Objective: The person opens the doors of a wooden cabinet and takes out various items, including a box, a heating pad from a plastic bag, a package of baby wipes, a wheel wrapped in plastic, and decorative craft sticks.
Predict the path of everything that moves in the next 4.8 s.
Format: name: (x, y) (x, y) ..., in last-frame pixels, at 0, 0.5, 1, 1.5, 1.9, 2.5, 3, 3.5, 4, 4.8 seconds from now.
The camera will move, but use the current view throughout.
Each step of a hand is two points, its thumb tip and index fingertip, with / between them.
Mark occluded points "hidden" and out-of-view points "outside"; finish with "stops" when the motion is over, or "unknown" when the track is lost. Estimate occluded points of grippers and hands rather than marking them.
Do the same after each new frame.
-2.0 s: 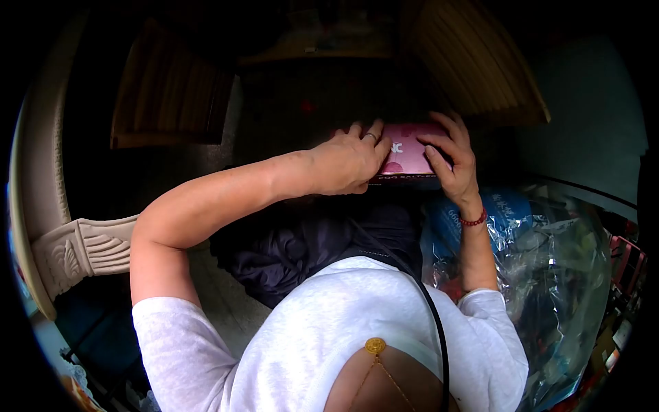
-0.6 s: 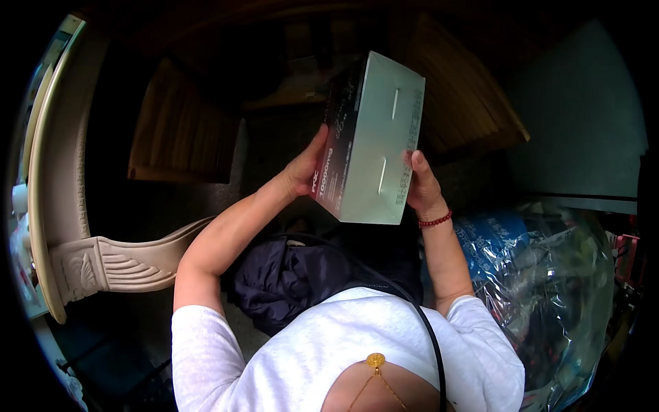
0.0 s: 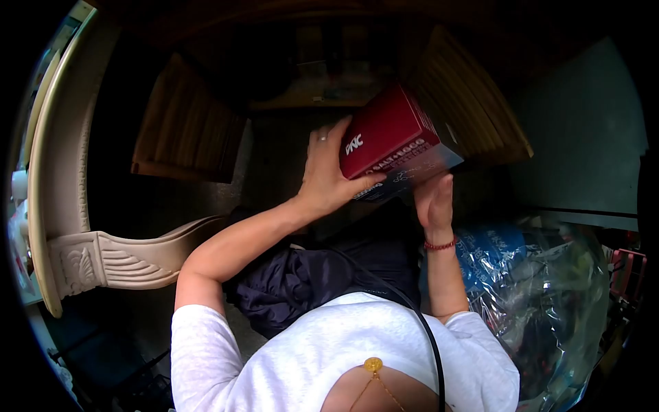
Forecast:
red and gray supplement box: (397, 144) (383, 203) (381, 189) (391, 198) (382, 218) (394, 216) (369, 191) (244, 153) hidden hidden
left hand: (374, 175)/(348, 116) (387, 184)/(384, 132) (366, 150)/(358, 137) (374, 186)/(370, 139) (382, 198)/(369, 202) (387, 192)/(380, 205) (353, 171)/(360, 160) (237, 226)/(157, 123) unknown
right hand: (452, 177)/(427, 141) (429, 161)/(401, 153) (390, 210)/(410, 162) (424, 217)/(421, 164) (421, 229)/(407, 179) (420, 226)/(411, 179) (407, 211)/(401, 157) (377, 122)/(349, 69) (363, 96)/(358, 95) (352, 60)/(343, 62)

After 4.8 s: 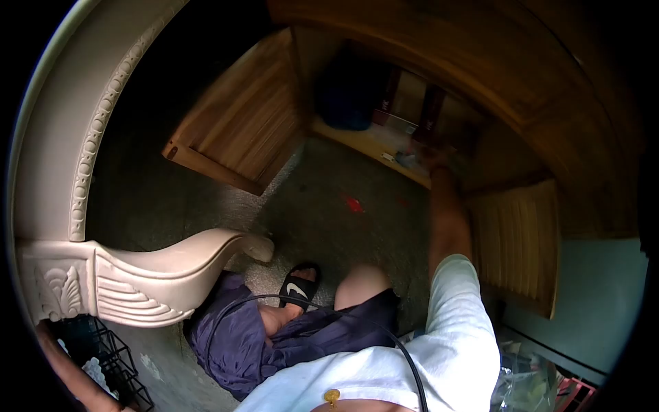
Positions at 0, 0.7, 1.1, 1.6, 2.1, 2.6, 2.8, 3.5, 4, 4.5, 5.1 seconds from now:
red and gray supplement box: (438, 118) (438, 163) (360, 337) hidden hidden hidden hidden hidden hidden hidden hidden
red and gray supplement box: (401, 96) (401, 96) (401, 96) (401, 96) (401, 96) (401, 96) (401, 91) (416, 192) outside hidden hidden
right hand: (438, 138)/(427, 134) (453, 193)/(440, 187) (429, 368)/(442, 295) (444, 316)/(422, 272) (393, 190)/(389, 188) (386, 115)/(403, 110) (372, 108)/(387, 102) (458, 231)/(435, 215) (484, 356)/(404, 338) (382, 285)/(364, 298) (400, 254)/(390, 252)

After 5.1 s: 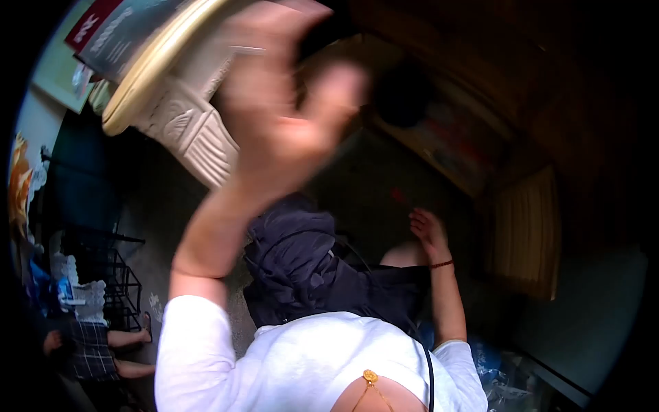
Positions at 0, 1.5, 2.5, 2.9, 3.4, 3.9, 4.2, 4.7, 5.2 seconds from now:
blue plastic bag: (402, 97) (387, 221) (388, 224) (383, 221) (385, 214) (392, 213) (387, 218) (389, 211) (402, 211)
left hand: (347, 74)/(327, 14) (407, 154)/(409, 156) (390, 204)/(399, 197) (388, 196)/(398, 189) (390, 192)/(395, 181) (402, 181)/(403, 180) (402, 191)/(403, 190) (382, 188)/(391, 178) (363, 160)/(370, 158)
right hand: (424, 211)/(416, 209) (396, 205)/(396, 204) (391, 219)/(395, 208) (396, 208)/(402, 202) (404, 202)/(409, 199) (413, 196)/(418, 185) (404, 203)/(410, 196) (409, 208)/(407, 202) (465, 208)/(463, 212)

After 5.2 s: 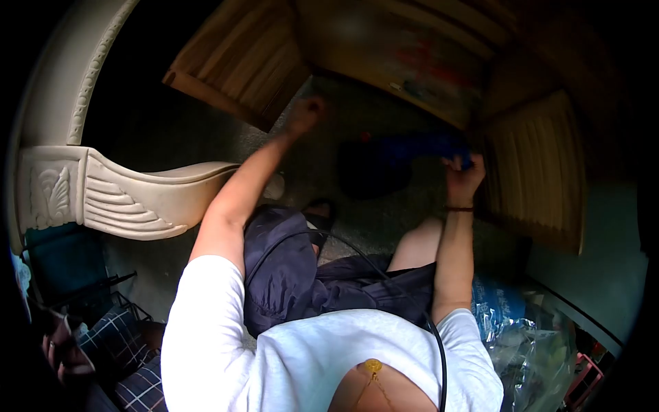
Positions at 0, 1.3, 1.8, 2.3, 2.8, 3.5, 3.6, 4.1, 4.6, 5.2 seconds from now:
blue plastic bag: (383, 163) (386, 123) (373, 141) (382, 159) (368, 166) (334, 181) (343, 176) (347, 144) (340, 184) (329, 236)
gray heating pad with black cord: hidden hidden hidden hidden hidden hidden hidden (362, 159) (421, 123) (463, 150)
left hand: (320, 116)/(328, 112) (353, 99)/(354, 99) (383, 202)/(377, 199) (392, 126)/(385, 123) (352, 175)/(356, 171) (333, 172)/(337, 166) (338, 165)/(343, 159) (328, 140)/(332, 132) (338, 192)/(344, 185) (429, 134)/(435, 117)
right hand: (466, 153)/(464, 158) (438, 157)/(435, 153) (373, 200)/(372, 186) (368, 230)/(378, 229) (403, 164)/(403, 160) (363, 169)/(364, 166) (363, 168)/(364, 166) (368, 173)/(367, 171) (467, 120)/(452, 100) (518, 145)/(491, 110)

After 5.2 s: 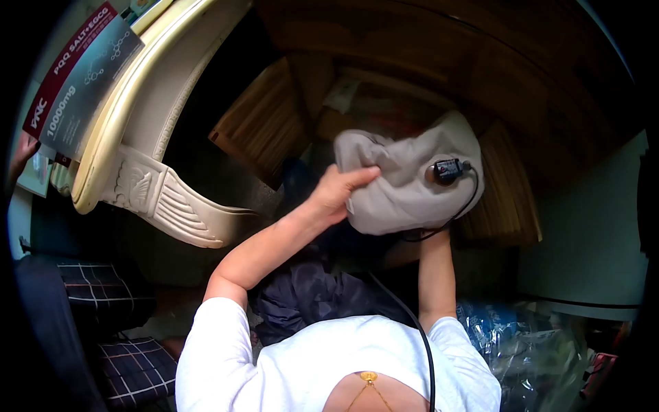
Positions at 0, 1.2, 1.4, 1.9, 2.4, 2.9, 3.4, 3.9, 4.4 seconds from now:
blue plastic bag: (329, 232) (329, 232) (329, 232) (329, 232) (329, 232) (329, 232) (329, 232) (365, 198) (351, 204)
gray heating pad with black cord: (410, 180) (388, 203) (386, 200) (393, 139) (428, 164) (440, 202) hidden hidden hidden
left hand: (376, 168)/(384, 161) (379, 224)/(387, 184) (365, 178)/(376, 163) (329, 95)/(367, 81) (363, 119)/(397, 108) (377, 152)/(411, 146) outside (306, 92)/(290, 68) (409, 163)/(407, 90)
right hand: (455, 171)/(435, 153) (435, 169)/(432, 137) (461, 148)/(433, 126) (486, 195)/(484, 207) (534, 34)/(526, 71) (420, 110)/(410, 114) (431, 184)/(425, 183) (384, 211)/(395, 195) (354, 227)/(353, 220)

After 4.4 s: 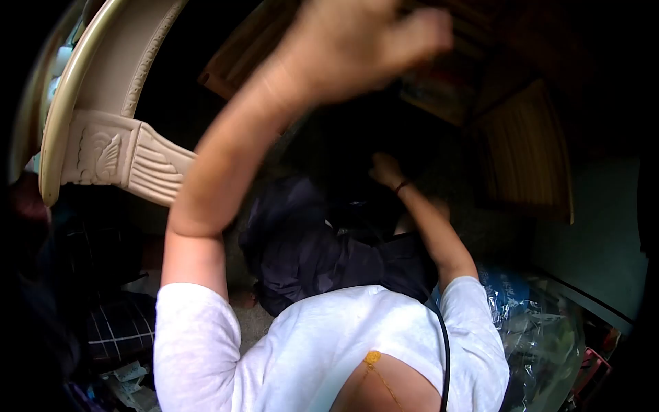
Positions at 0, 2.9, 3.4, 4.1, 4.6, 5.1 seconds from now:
blue plastic bag: (366, 144) hidden (216, 232) stops
white pack of baby wipes: hidden (360, 28) (393, 70) (392, 122) (400, 124) (408, 126)
left hand: (453, 95)/outside (351, 29)/(350, 30) (365, 58)/(367, 49) (361, 97)/(366, 101) (369, 90)/(375, 101) (355, 80)/(370, 94)

